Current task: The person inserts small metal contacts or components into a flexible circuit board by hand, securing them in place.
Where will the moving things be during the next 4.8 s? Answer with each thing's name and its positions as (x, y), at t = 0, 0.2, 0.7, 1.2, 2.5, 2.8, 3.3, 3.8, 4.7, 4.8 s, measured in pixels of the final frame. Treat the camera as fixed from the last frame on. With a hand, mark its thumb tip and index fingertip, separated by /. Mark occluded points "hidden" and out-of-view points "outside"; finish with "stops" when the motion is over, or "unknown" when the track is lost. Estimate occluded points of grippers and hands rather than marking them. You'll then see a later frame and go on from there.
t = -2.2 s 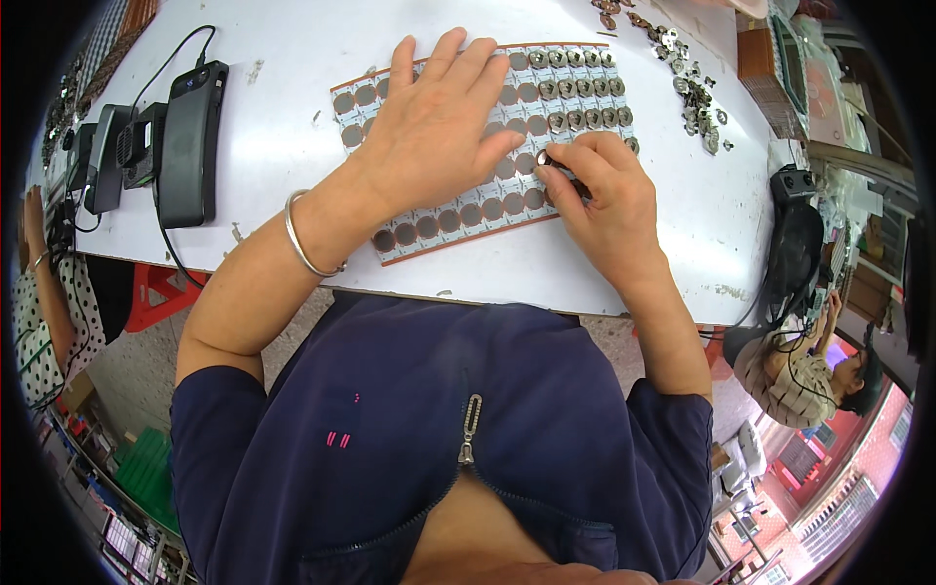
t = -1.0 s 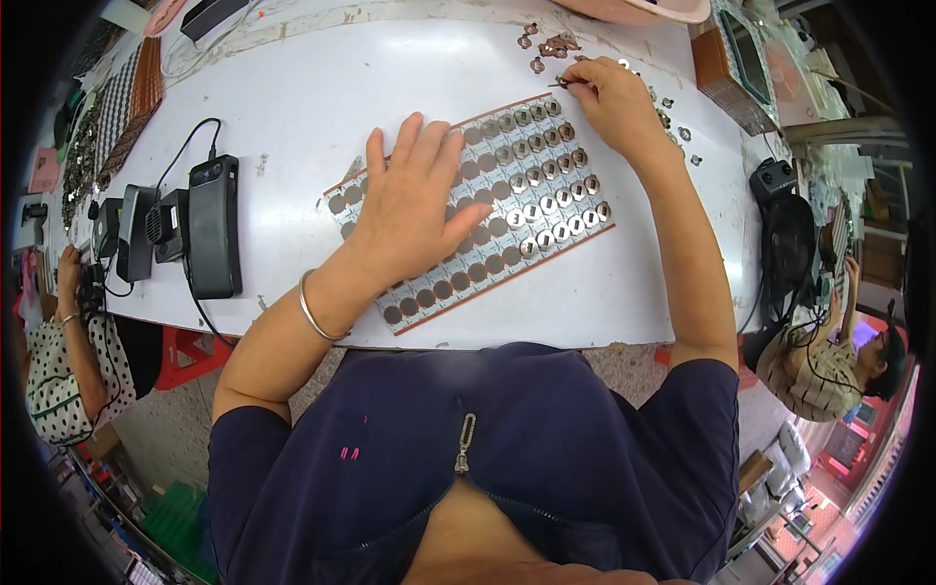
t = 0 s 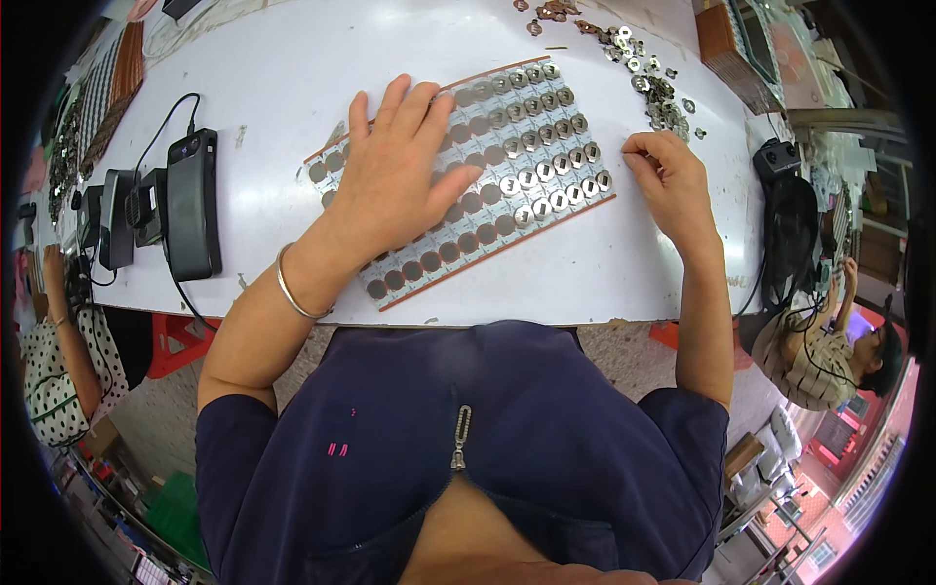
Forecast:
small round metal contact: (629, 152) (615, 145) (556, 132) (489, 158) (490, 156) (488, 158) (487, 154) (492, 161) stops
small round metal contact: hidden hidden hidden hidden hidden hidden hidden (533, 28) (484, 133) (478, 126)
left hand: (463, 170)/(447, 99) (460, 169)/(444, 99) (457, 159)/(448, 98) (455, 156)/(449, 100) (458, 155)/(451, 99) (459, 156)/(452, 100) (458, 153)/(451, 98) (454, 163)/(449, 106) (455, 152)/(456, 102) (454, 150)/(456, 99)
right hand: (631, 156)/(629, 141) (620, 148)/(611, 131) (563, 133)/(554, 120) (505, 156)/(503, 149) (508, 149)/(508, 147) (502, 150)/(500, 146) (501, 163)/(504, 145) (544, 37)/(539, 26) (500, 127)/(500, 128) (494, 122)/(495, 121)

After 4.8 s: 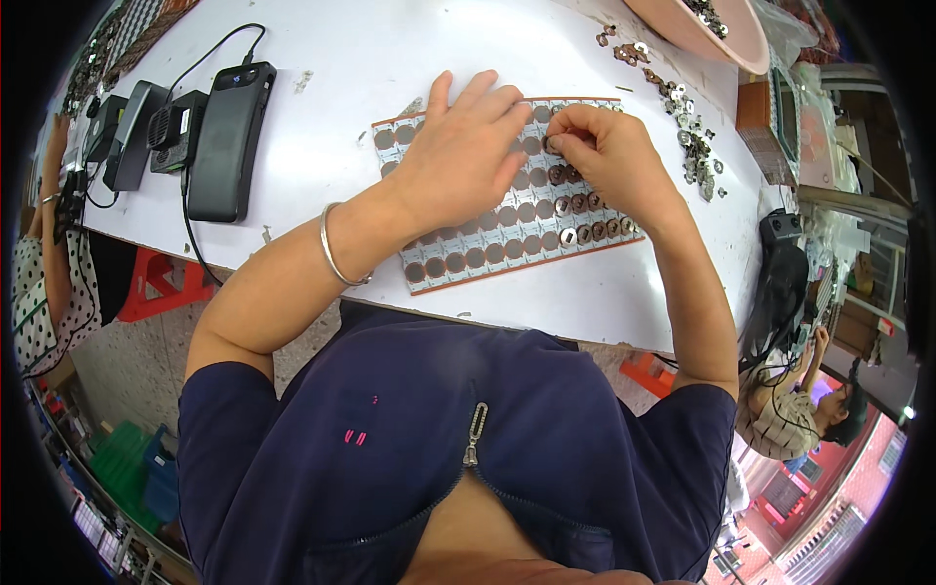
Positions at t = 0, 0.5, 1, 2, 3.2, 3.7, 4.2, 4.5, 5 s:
small round metal contact: hidden hidden hidden (596, 44) (550, 120) stops
left hand: (512, 157)/(526, 110) (535, 165)/(533, 120) (533, 168)/(533, 122) (506, 167)/(521, 119) (519, 167)/(520, 107) stops
right hand: (557, 141)/(555, 141) (571, 154)/(574, 142) (562, 157)/(569, 150) (599, 49)/(595, 43) (554, 118)/(552, 116) (553, 117)/(557, 109) (547, 128)/(550, 113) (615, 63)/(616, 55) (616, 75)/(618, 65)

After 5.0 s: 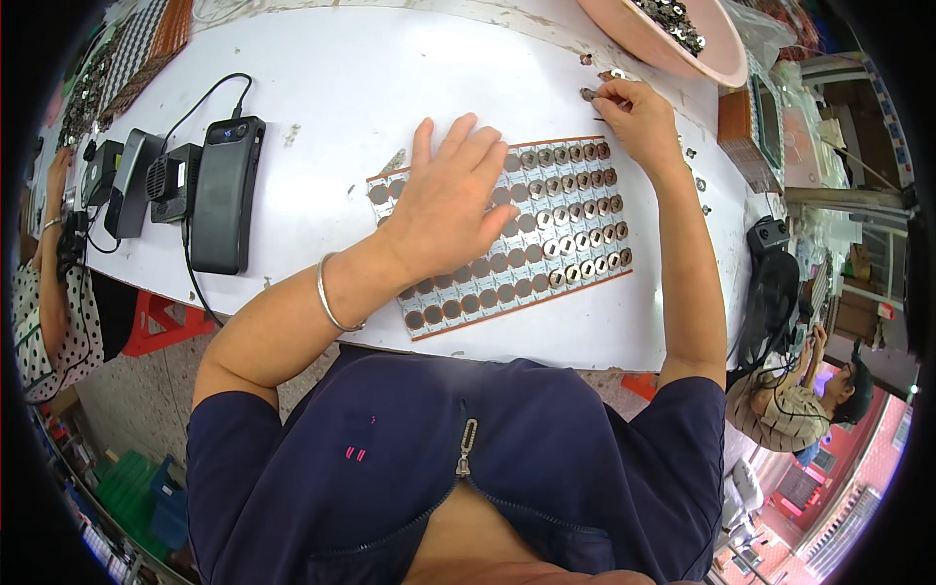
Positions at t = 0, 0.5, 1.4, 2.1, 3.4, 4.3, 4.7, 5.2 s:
small round metal contact: (588, 94) (625, 102) (519, 163) (512, 162) hidden (514, 165) stops
small round metal contact: hidden hidden hidden hidden hidden hidden (577, 77) (497, 212)
right hand: (598, 103)/(599, 92) (625, 108)/(625, 108) (533, 156)/(529, 151) (518, 173)/(522, 156) (607, 93)/(599, 85) (609, 81)/(601, 69) (579, 83)/(579, 74) (568, 146)/(564, 140)

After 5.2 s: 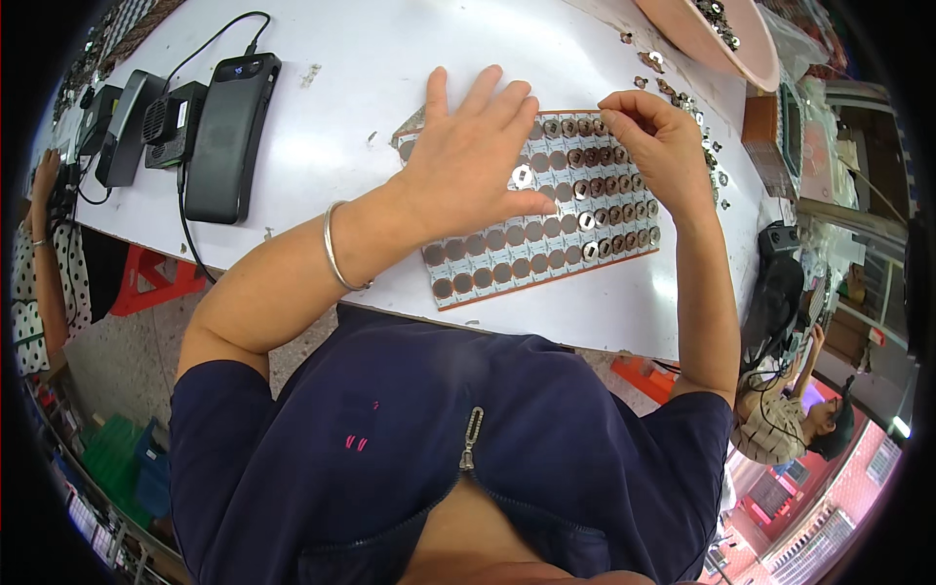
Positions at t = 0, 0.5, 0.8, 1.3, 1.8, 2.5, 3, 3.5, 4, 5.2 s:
small round metal contact: (522, 177) (521, 173) (548, 143) (557, 144) (487, 236) (561, 192) (565, 163) stops
left hand: (537, 203)/(527, 99) (508, 231)/(520, 97) (519, 203)/(530, 104) (548, 145)/(555, 143) (525, 106)/(529, 96) (513, 168)/(528, 107) (518, 216)/(540, 111) unknown
right hand: (602, 118)/(597, 112) (523, 188)/(529, 164) (548, 151)/(543, 149) (557, 149)/(555, 149) (508, 240)/(499, 219) (565, 210)/(566, 202) (574, 158)/(572, 158) (567, 157)/(567, 151) (567, 171)/(572, 154) (586, 194)/(581, 188)

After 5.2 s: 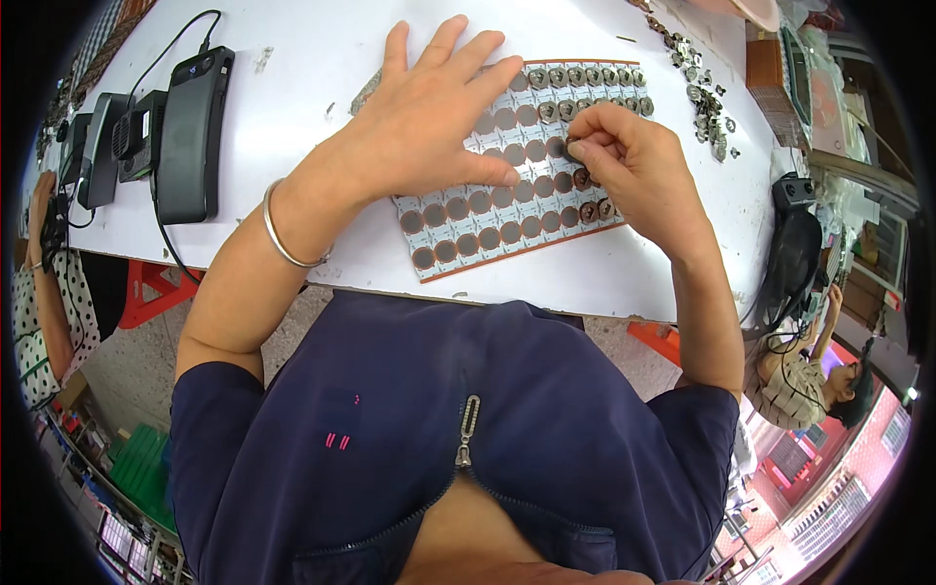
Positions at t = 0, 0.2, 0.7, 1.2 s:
right hand: (577, 146)/(572, 140) (570, 147)/(571, 143) (562, 150)/(568, 136) (578, 134)/(581, 110)

